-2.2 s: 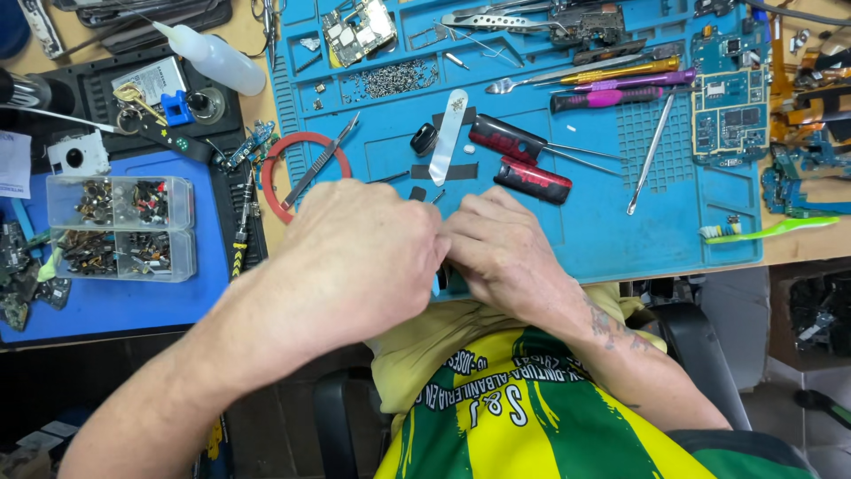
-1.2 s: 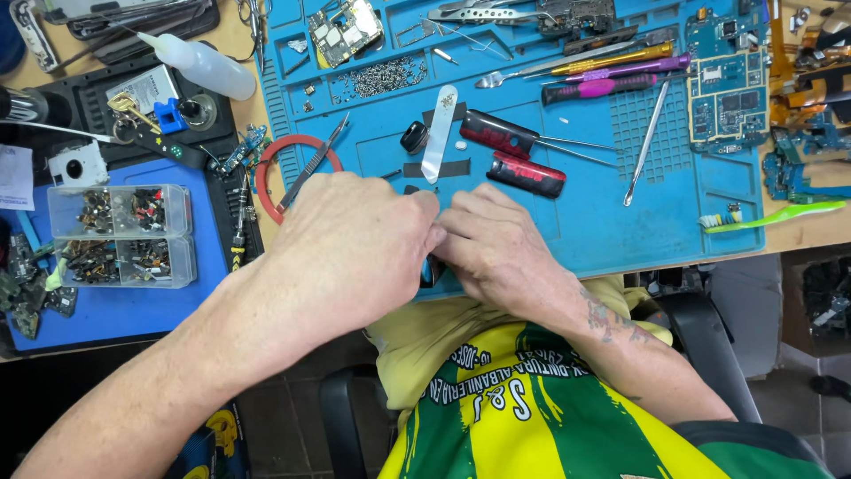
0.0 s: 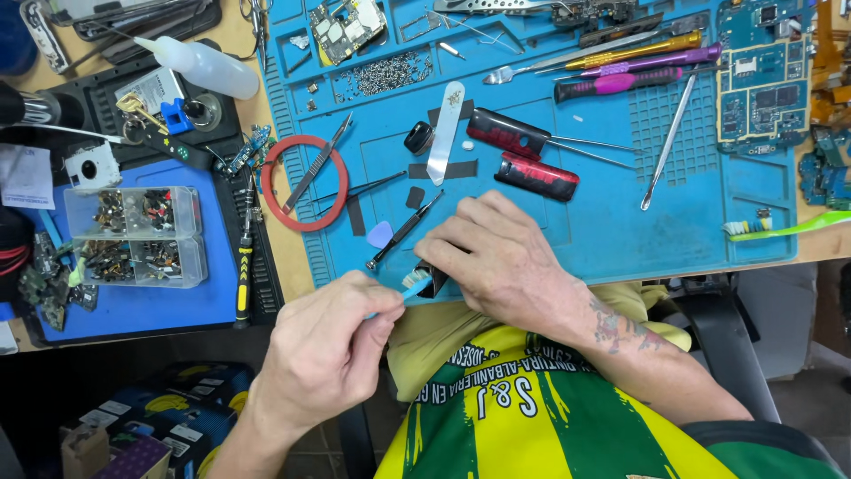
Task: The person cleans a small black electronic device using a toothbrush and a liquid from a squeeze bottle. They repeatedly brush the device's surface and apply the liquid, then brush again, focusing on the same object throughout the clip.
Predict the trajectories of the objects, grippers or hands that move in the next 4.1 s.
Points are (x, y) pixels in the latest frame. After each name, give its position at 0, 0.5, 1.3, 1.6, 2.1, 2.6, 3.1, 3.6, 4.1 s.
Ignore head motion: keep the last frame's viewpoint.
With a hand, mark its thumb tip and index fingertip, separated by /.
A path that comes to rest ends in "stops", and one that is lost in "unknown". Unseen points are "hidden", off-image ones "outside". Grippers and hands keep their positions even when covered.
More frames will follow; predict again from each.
blue toothbrush: (396, 299) (405, 304) (405, 311) (405, 314) (408, 305) (441, 298) (329, 321) (332, 270) (332, 270)
left hand: (388, 310)/(395, 309) (393, 314)/(388, 320) (446, 292)/(415, 324) (398, 323)/(389, 315) (392, 329)/(397, 345) (432, 326)/(433, 329) (296, 347)/(304, 341) (274, 232)/(254, 229) unknown
right hand: (454, 236)/(426, 247) (439, 240)/(431, 254) (441, 247)/(437, 256) (442, 241)/(435, 251) (433, 248)/(424, 255) (442, 253)/(419, 251) (449, 250)/(415, 255) (434, 252)/(411, 260) (437, 250)/(414, 250)

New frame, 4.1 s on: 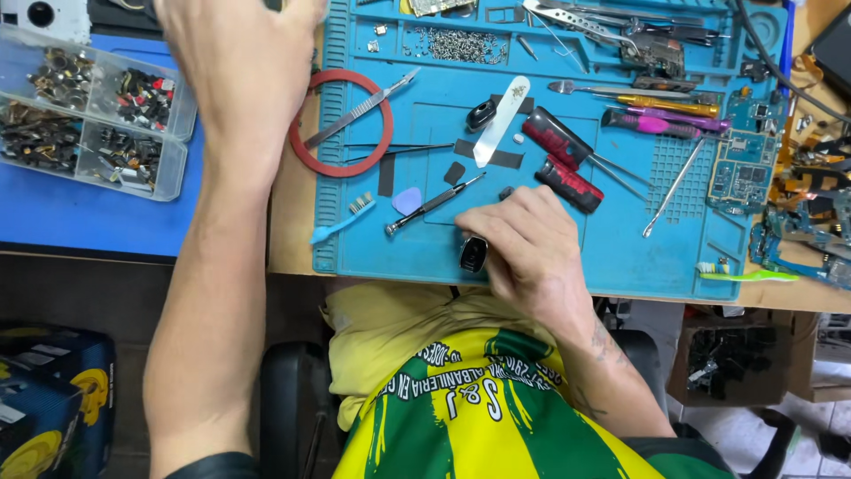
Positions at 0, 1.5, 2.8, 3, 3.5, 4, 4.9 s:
translucent squeeze bottle: hidden (448, 363) (472, 367) (480, 373) (358, 369) (288, 48) (304, 2)
right hand: (486, 224)/(460, 220) (491, 226)/(469, 224) (494, 229)/(470, 226) (496, 227)/(470, 227) (497, 234)/(466, 231) (503, 235)/(467, 229) (490, 237)/(464, 232)

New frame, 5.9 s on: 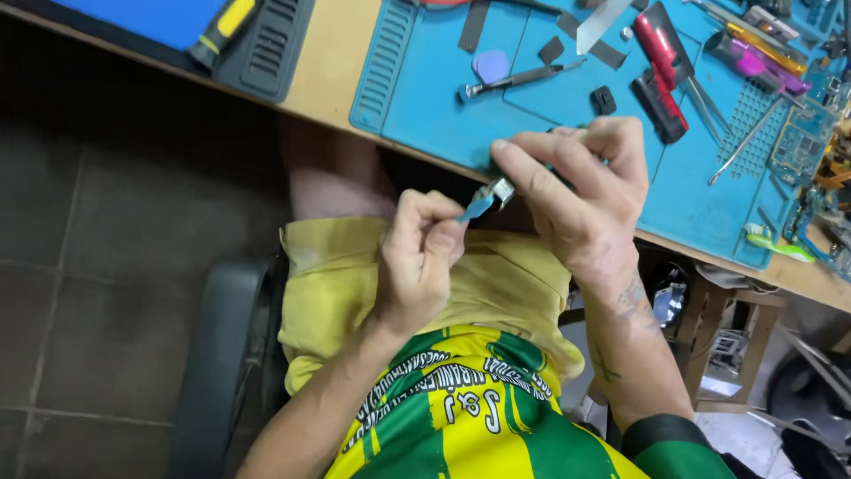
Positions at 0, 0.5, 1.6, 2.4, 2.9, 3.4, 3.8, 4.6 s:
small black electronic device: (501, 189) (500, 199) (501, 202) (511, 199) (510, 213) (509, 207) (509, 210) (516, 212)
blue toothbrush: (471, 212) (475, 214) hidden (510, 241) (473, 259) (496, 226) (482, 260) hidden
left hand: (453, 221)/(454, 226) (454, 217)/(462, 218) (480, 229)/(461, 256) (514, 234)/(498, 264) (476, 274)/(472, 286) (495, 232)/(484, 246) (478, 275)/(484, 280) (503, 222)/(492, 243)
right hand: (523, 155)/(500, 149) (521, 169)/(498, 162) (520, 175)/(497, 172) (527, 177)/(508, 168) (531, 176)/(505, 174) (528, 179)/(503, 171) (529, 178)/(503, 171) (546, 164)/(517, 164)

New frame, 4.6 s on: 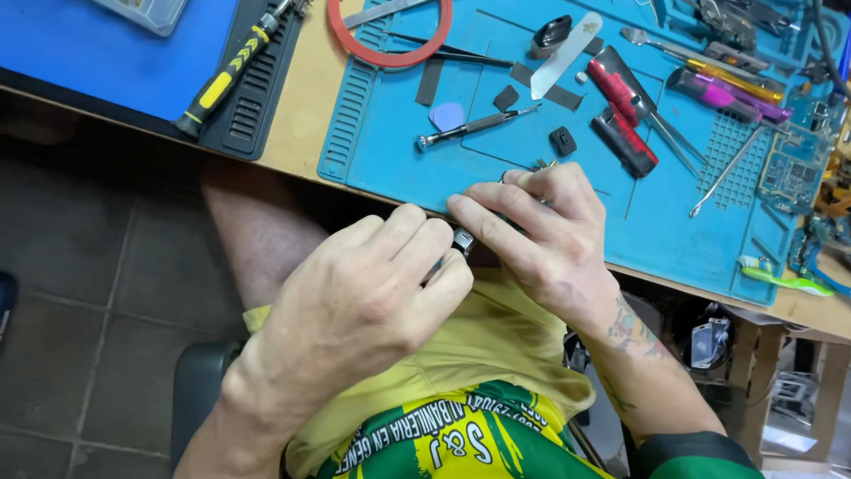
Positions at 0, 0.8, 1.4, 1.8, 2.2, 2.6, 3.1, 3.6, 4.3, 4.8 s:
blue toothbrush: hidden (426, 240) (424, 245) (423, 248) (421, 252) (463, 255) (462, 268) hidden hidden hidden
left hand: (436, 251)/(430, 271) (426, 230)/(425, 235) (488, 324)/(468, 294) (487, 262)/(461, 262) (425, 248)/(416, 251) (442, 258)/(447, 260) (445, 254)/(423, 277) (457, 243)/(446, 262) (468, 246)/(453, 270) (457, 242)/(444, 269)
right hand: (488, 192)/(459, 194) (488, 208)/(464, 192) (506, 199)/(474, 201) (500, 201)/(470, 200) (497, 204)/(468, 198) (501, 211)/(466, 202) (504, 209)/(470, 206) (498, 203)/(466, 204) (495, 222)/(469, 208) (502, 201)/(467, 202)

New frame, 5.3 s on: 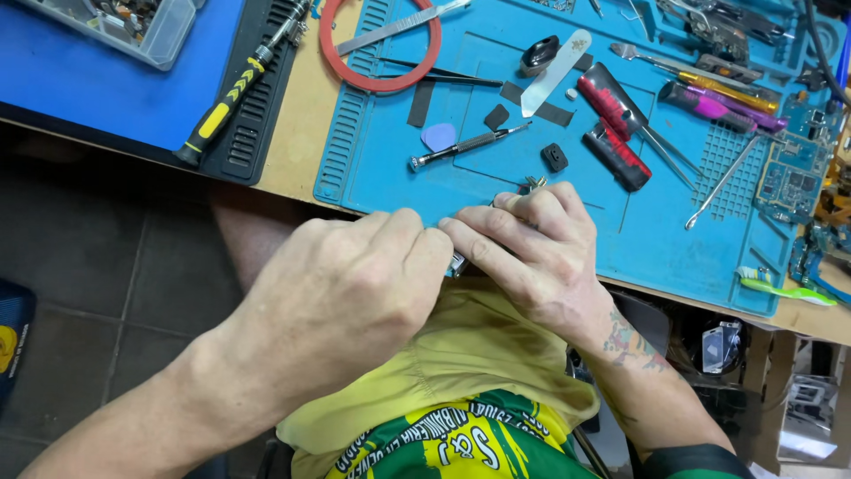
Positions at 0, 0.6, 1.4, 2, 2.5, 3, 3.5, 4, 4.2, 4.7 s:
small black electronic device: (457, 263) hidden hidden hidden (438, 255) (438, 256) (438, 252) (440, 261) (440, 260) (443, 250)
blue toothbrush: hidden hidden hidden (395, 276) (438, 273) (442, 277) (447, 274) (443, 295) (420, 290) (427, 280)
left hand: (412, 250)/(412, 281) (420, 254)/(417, 278) (437, 256)/(434, 269) (371, 274)/(369, 265) (432, 279)/(436, 275) (437, 282)/(434, 286) (441, 282)/(435, 294) (433, 305)/(447, 313) (413, 310)/(409, 322) (415, 297)/(407, 322)
right hand: (481, 218)/(449, 219) (475, 221)/(445, 219) (477, 212)/(450, 216) (464, 215)/(434, 212) (460, 219)/(431, 220) (458, 222)/(431, 216) (462, 221)/(434, 215) (462, 221)/(432, 218) (466, 220)/(432, 217) (463, 226)/(434, 213)

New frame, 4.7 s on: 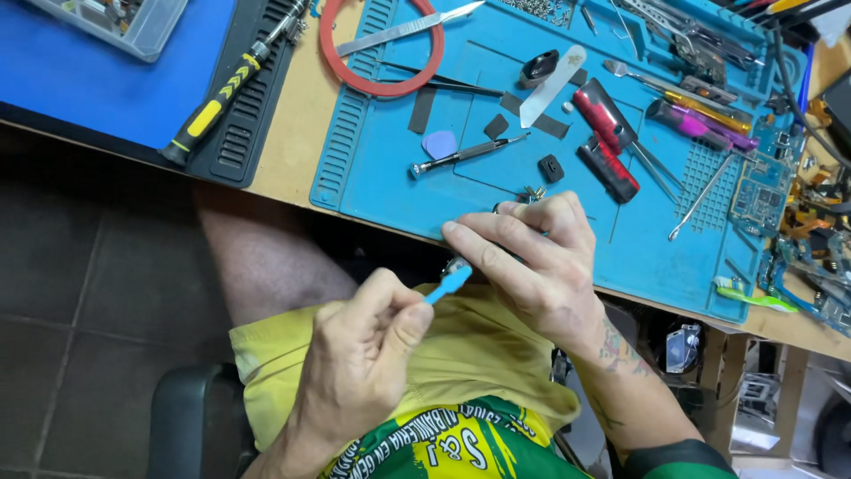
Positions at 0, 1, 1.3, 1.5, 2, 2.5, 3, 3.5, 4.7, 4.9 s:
small black electronic device: (459, 262) (463, 266) (461, 267) (462, 265) (481, 264) (494, 256) (497, 250) (505, 251) (567, 233) (572, 226)
blue toothbrush: (439, 291) (384, 280) (408, 291) (389, 265) (441, 293) (439, 296) (439, 289) (437, 270) (519, 254) (534, 266)
left hand: (427, 309)/(417, 334) (386, 306)/(380, 323) (385, 305)/(381, 318) (384, 288)/(386, 298) (432, 316)/(445, 313) (429, 313)/(442, 312) (431, 306)/(444, 304) (459, 296)/(461, 291) (555, 268)/(526, 276) (567, 275)/(544, 278)
right hand: (480, 239)/(449, 224) (490, 229)/(454, 222) (490, 230)/(452, 223) (489, 230)/(454, 222) (487, 259)/(480, 220) (506, 263)/(485, 236) (515, 255)/(495, 234) (516, 247)/(539, 177) (604, 233)/(629, 171) (617, 224)/(636, 168)

